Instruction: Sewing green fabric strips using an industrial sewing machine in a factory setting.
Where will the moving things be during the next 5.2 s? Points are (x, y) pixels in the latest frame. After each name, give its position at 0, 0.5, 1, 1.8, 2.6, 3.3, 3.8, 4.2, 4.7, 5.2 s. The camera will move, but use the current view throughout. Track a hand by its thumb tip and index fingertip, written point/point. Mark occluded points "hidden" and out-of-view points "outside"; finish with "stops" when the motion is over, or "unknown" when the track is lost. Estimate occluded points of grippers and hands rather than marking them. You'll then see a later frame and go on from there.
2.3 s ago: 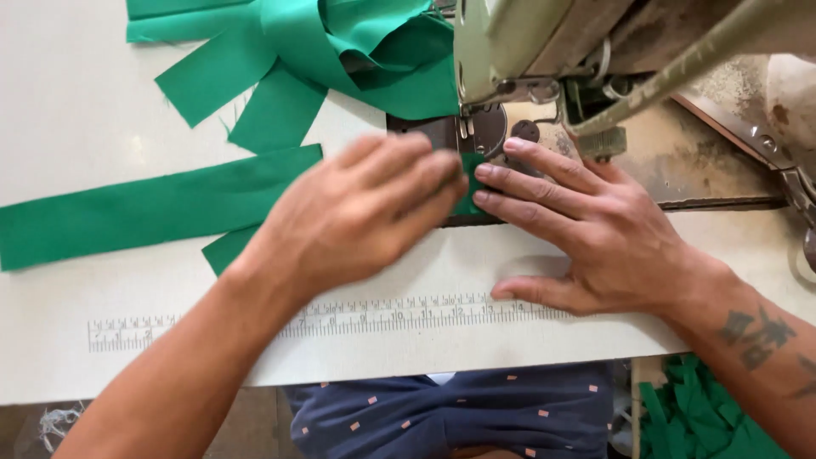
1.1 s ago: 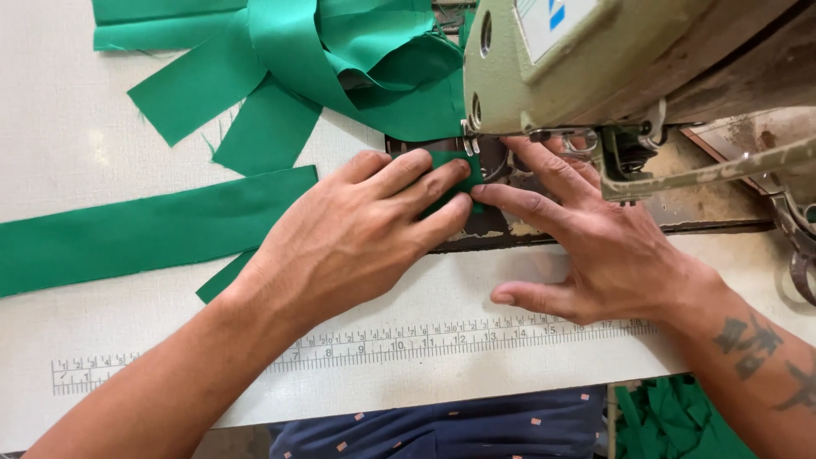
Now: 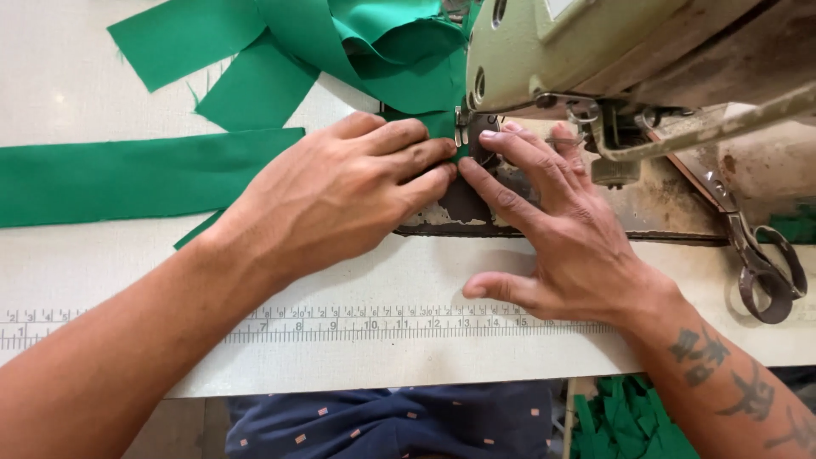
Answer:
green fabric strip: (325, 172) (332, 151) (304, 107) stops
long green fabric strip: (140, 179) (140, 179) (30, 201) (132, 328) (131, 334) (131, 339) (139, 344) (105, 333) (98, 278) (99, 273)
left hand: (425, 192)/(448, 167) (402, 160)/(450, 143) (245, 141)/(263, 115) (267, 312)/(260, 311) unknown
right hand: (470, 295)/(469, 164) (767, 250)/(786, 229) unknown

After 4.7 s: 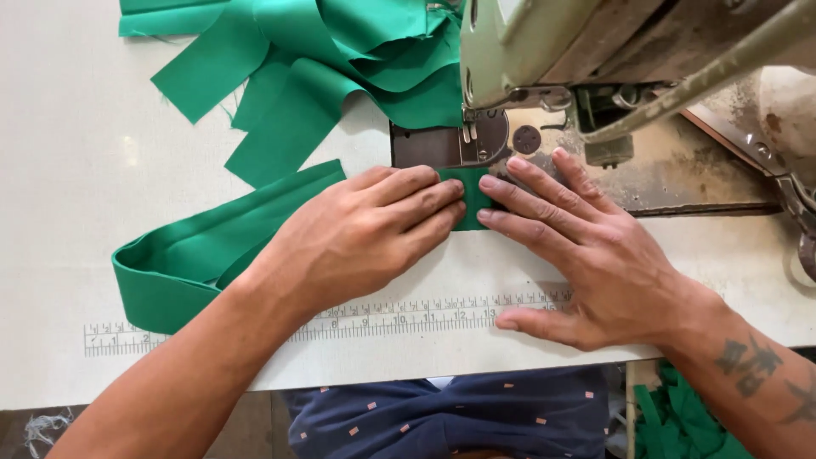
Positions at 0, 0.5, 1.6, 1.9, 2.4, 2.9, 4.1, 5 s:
long green fabric strip: (159, 280) (158, 278) (157, 282) (158, 275) (152, 273) (147, 264) (160, 237) (356, 102)
left hand: (430, 225)/(460, 204) (438, 218)/(461, 201) (439, 213)/(468, 193) (426, 188)/(460, 163) (415, 190)/(455, 161) (419, 178)/(458, 155) (356, 148)/(389, 96) (398, 300)/(376, 292)
right hand: (495, 322)/(479, 213) (495, 328)/(474, 206) (483, 212)/(480, 159) (486, 201)/(517, 126) unknown

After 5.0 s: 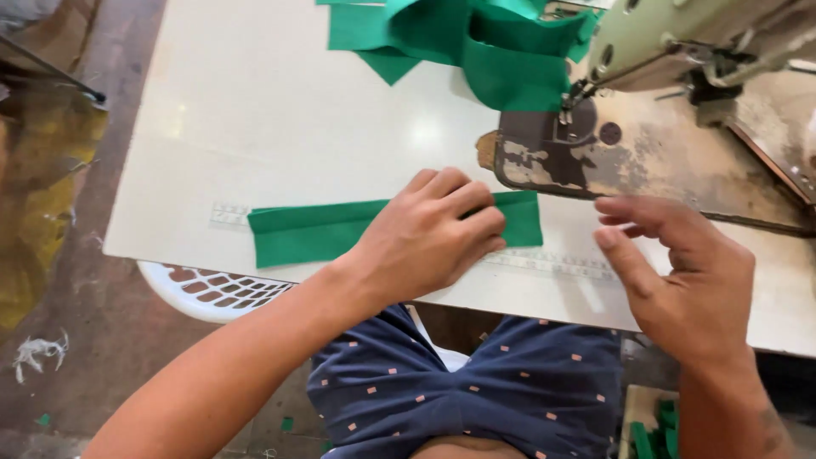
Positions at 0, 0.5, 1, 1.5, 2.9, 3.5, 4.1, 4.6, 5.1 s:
green fabric strip: (389, 227) (431, 219) (260, 107) (337, 106) (482, 244) (489, 240) (464, 163) (475, 136) (473, 137)
green fabric strip: hidden hidden (396, 199) (291, 132) stops
left hand: (501, 237)/(484, 226) (516, 210)/(505, 212) (195, 37)/(193, 6) (454, 166)/(457, 152) (605, 248)/(632, 239) (581, 238)/(606, 230) (522, 162)/(567, 139) (544, 176)/(561, 159) (542, 174)/(556, 159)
right hand: (598, 230)/(603, 208) (549, 272)/(573, 221) (464, 295)/(480, 226) (543, 236)/(571, 182) (615, 267)/(699, 221) (589, 283)/(610, 266) (575, 272)/(566, 172) (574, 270)/(569, 163) (573, 275)/(564, 166)

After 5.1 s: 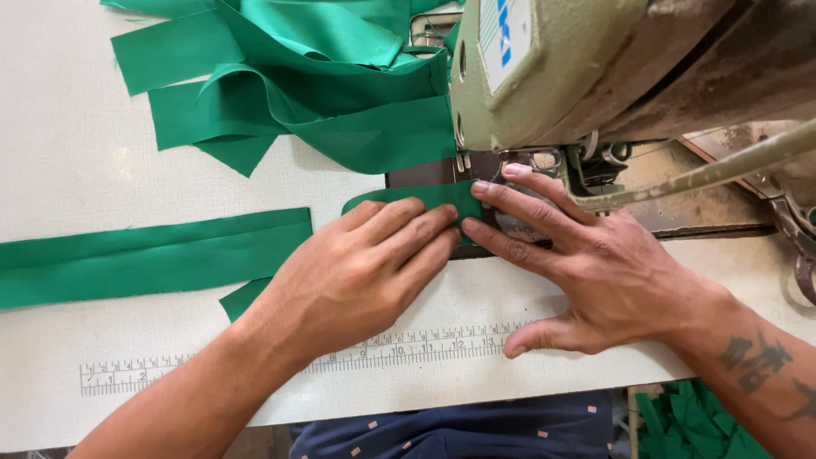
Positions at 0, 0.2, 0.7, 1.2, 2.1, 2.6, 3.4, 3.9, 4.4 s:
green fabric strip: (351, 223) (338, 223) (343, 229) (340, 224) (358, 208) (347, 206) (340, 192) (331, 178) (313, 137)
green fabric strip: (150, 258) (150, 258) (150, 258) (150, 258) (150, 258) (150, 258) (150, 258) (150, 258) (120, 254)
left hand: (436, 254)/(450, 230) (436, 241)/(459, 214) (438, 242)/(463, 213) (439, 239)/(453, 217) (433, 218)/(454, 190) (416, 217)/(451, 191) (412, 213)/(446, 189) (397, 193)/(449, 173) (213, 234)/(208, 217)
right hand: (500, 350)/(465, 227) (499, 345)/(465, 228) (498, 215)/(493, 182) (486, 229)/(483, 176) (538, 195)/(473, 195) outside (490, 271)/(490, 199) outside (694, 299)/(740, 240)

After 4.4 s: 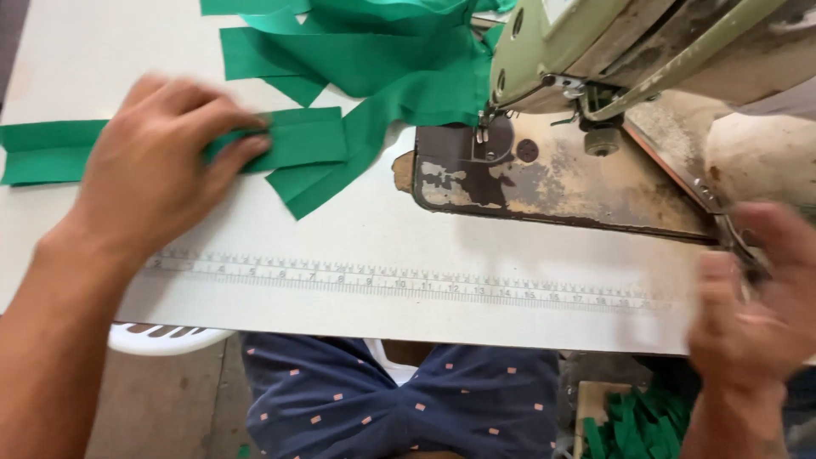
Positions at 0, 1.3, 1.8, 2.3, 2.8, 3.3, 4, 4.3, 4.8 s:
green fabric strip: (172, 144) (295, 254) (303, 250) outside (398, 280) (389, 280) (358, 172) (356, 163) (355, 158)
green fabric strip: hidden (292, 255) (300, 256) (223, 180) stops
left hand: (267, 140)/(269, 122) (400, 286)/(389, 287) (326, 235)/(331, 236) outside (497, 279)/(521, 261) (517, 259)/(515, 273) (475, 169)/(492, 156) (464, 198)/(479, 188) (453, 185)/(475, 175)
right hand: (653, 252)/(689, 207) (454, 265)/(460, 240) (384, 343)/(388, 288) (367, 281)/(389, 186) (520, 295)/(570, 254) (506, 296)/(568, 266) (485, 275)/(490, 184) (490, 271)/(492, 174) (484, 272)/(485, 171)

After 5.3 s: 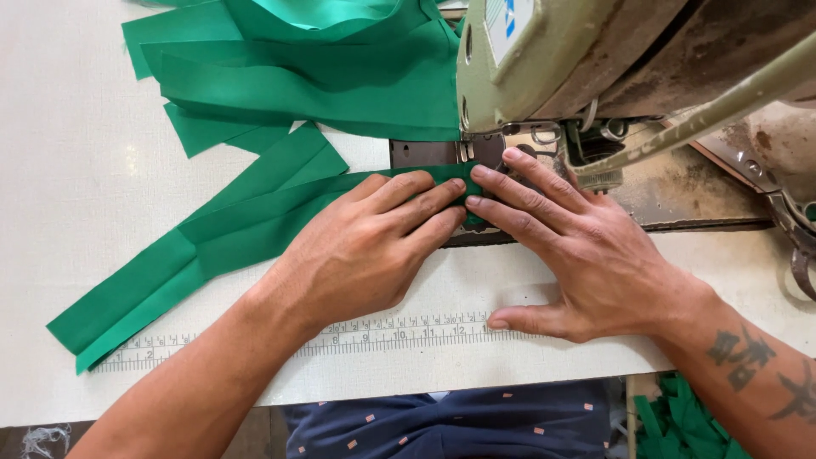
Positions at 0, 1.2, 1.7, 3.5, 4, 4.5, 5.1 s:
green fabric strip: (325, 210) (323, 200) (319, 198) (307, 197) (301, 170) (318, 182) (334, 143)
green fabric strip: (189, 249) (189, 249) (189, 249) (189, 249) (189, 249) (189, 303) (286, 317)
left hand: (430, 231)/(456, 208) (446, 229)/(451, 186) (450, 240)/(449, 192) (453, 260)/(448, 196) (447, 227)/(447, 156) (208, 311)/(186, 293) (407, 377)/(359, 363)
right hand: (488, 324)/(470, 200) (485, 290)/(473, 177) (485, 297)/(470, 190) outside unknown

